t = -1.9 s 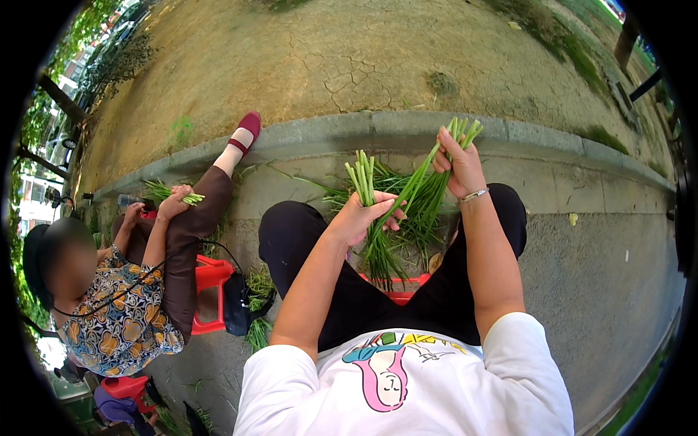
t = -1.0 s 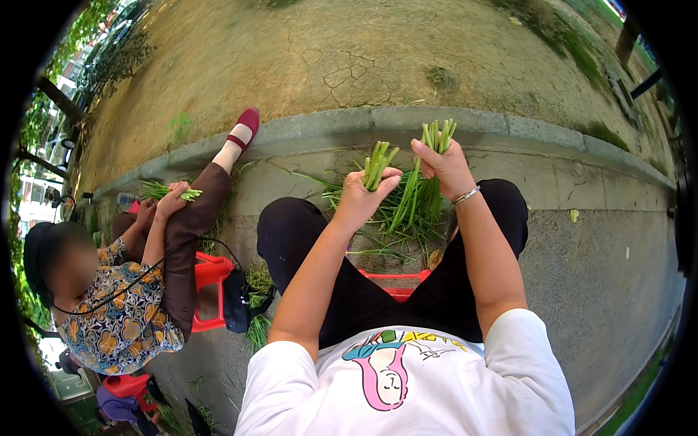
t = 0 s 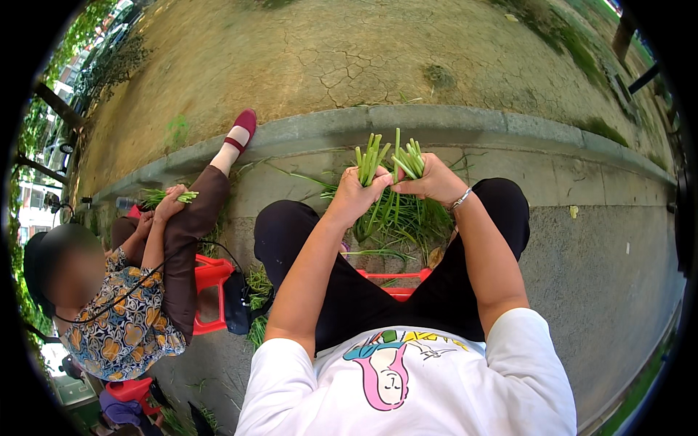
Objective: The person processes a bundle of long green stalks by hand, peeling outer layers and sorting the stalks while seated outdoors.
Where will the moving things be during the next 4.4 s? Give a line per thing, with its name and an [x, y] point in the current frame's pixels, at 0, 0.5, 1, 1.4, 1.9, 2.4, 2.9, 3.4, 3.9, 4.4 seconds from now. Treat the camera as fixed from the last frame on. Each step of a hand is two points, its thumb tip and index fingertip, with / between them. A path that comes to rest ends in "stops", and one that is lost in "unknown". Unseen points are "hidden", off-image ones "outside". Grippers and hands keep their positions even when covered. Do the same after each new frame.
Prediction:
bunch of long green stalks: [365, 182] [346, 173] [334, 171] [360, 170] [357, 172] [353, 180] [338, 176] [320, 182] [349, 189] [345, 180]
bunch of long green stalks: [417, 181] [429, 176] [448, 170] [429, 179] [422, 180] [417, 184] [428, 181] [444, 179] [424, 182] [425, 180]
left hand: [390, 177]/[390, 183] [371, 164]/[368, 172] [360, 160]/[358, 153] [391, 160]/[391, 157] [384, 167]/[382, 167] [373, 170]/[374, 171] [357, 164]/[358, 162] [325, 151]/[325, 149] [362, 159]/[366, 155] [367, 163]/[365, 171]
right hand: [395, 188]/[403, 182] [409, 184]/[412, 179] [429, 169]/[432, 166] [405, 180]/[404, 177] [400, 189]/[399, 187] [394, 187]/[390, 188] [403, 180]/[398, 184] [423, 179]/[422, 183] [401, 182]/[395, 182] [403, 182]/[398, 184]

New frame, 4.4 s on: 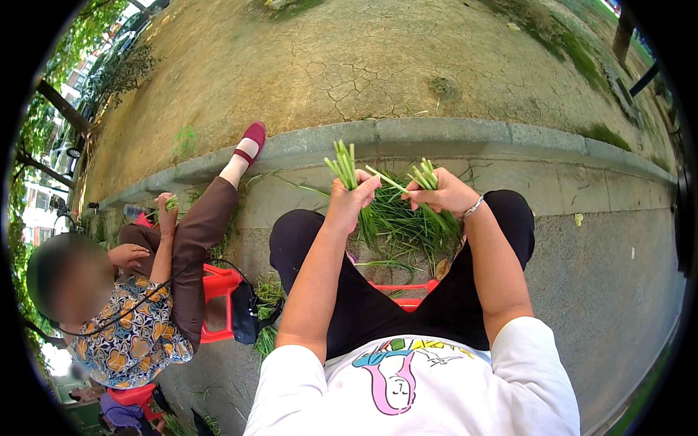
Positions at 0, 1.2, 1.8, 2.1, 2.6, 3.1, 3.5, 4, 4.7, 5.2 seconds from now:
bunch of long green stalks: [356, 194] [369, 212] [387, 220] [380, 214] [359, 203] [375, 206] [376, 205] [373, 204] [353, 198] [367, 200]
bunch of long green stalks: [433, 194] [425, 201] [420, 200] [431, 189] [445, 181] [440, 185] [434, 189] [429, 190] [442, 188] [426, 189]
left hand: [377, 177]/[375, 185] [387, 192]/[381, 187] [401, 217]/[405, 208] [394, 196]/[402, 191] [354, 170]/[366, 170] [402, 198]/[400, 191] [403, 198]/[401, 197] [400, 196]/[395, 191] [371, 179]/[369, 172] [391, 192]/[384, 178]
right hand: [412, 195]/[407, 198] [404, 183]/[404, 198] [396, 184]/[395, 183] [410, 168]/[413, 170] [430, 153]/[433, 155] [426, 159]/[425, 159] [413, 170]/[411, 171] [405, 183]/[407, 184] [418, 196]/[426, 196] [400, 181]/[403, 180]

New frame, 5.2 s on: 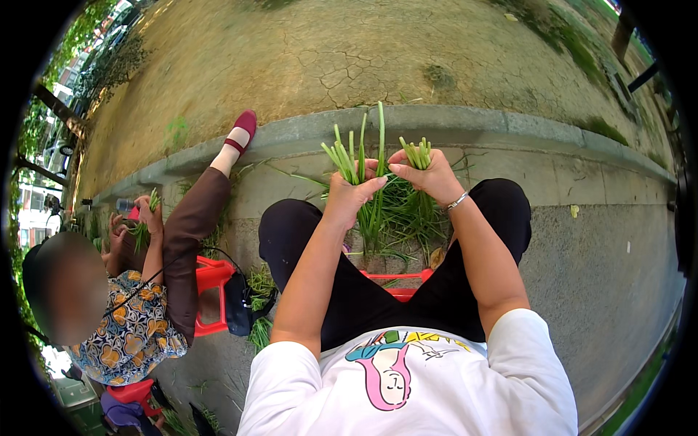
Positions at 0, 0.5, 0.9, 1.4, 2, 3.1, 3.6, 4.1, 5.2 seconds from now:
bunch of long green stalks: [360, 187] [364, 189] [363, 189] [364, 187] [344, 183] [360, 193] [359, 191] [354, 189] [361, 198]
bunch of long green stalks: [421, 177] [418, 178] [422, 178] [424, 178] [459, 181] [434, 167] [433, 169] [456, 166] [441, 159]
left hand: [384, 179]/[377, 165] [390, 181]/[386, 177] [388, 180]/[388, 177] [390, 176]/[388, 174] [363, 166]/[364, 165] [383, 181]/[389, 184] [387, 181]/[385, 180] [379, 177]/[377, 177] [375, 174]/[387, 183]
right hand: [394, 168]/[397, 167] [394, 174]/[398, 175] [400, 173]/[403, 174] [405, 177]/[409, 179] [471, 165]/[468, 163] [406, 167]/[410, 135] [408, 163]/[413, 163] [445, 139]/[449, 142] [419, 152]/[426, 157]

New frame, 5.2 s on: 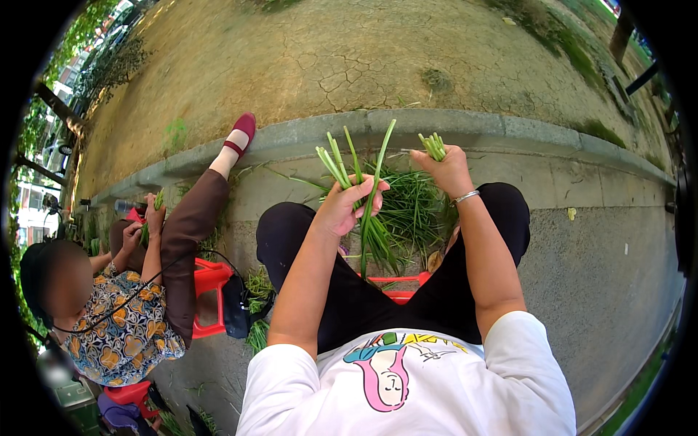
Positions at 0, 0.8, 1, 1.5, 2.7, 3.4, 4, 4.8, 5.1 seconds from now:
bunch of long green stalks: [438, 163] [425, 176] [426, 176] [426, 177] [438, 167] [418, 179] [425, 180] [429, 176] [430, 174]
left hand: [372, 178]/[384, 187] [390, 188]/[397, 195] [389, 188]/[396, 195] [391, 190]/[393, 192] [391, 197]/[388, 194] [390, 192]/[386, 189] [390, 191]/[395, 193] [386, 185]/[397, 193] [383, 181]/[395, 188]
right hand: [416, 156]/[424, 161] [403, 158]/[410, 169] [402, 161]/[411, 172] [410, 152]/[409, 158] [412, 157]/[424, 144] [394, 179]/[402, 181] [412, 149]/[400, 154] [408, 154]/[411, 166] [411, 148]/[413, 160]

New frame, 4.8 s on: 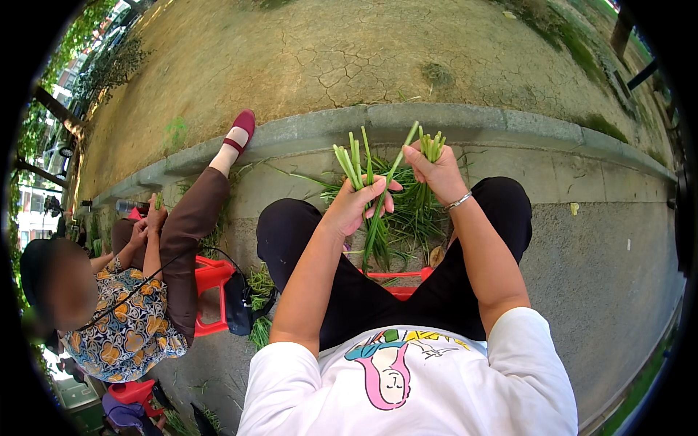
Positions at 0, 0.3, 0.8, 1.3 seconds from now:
right hand: [407, 148]/[410, 160] [409, 142]/[411, 154] [412, 141]/[398, 148] [421, 133]/[413, 150]

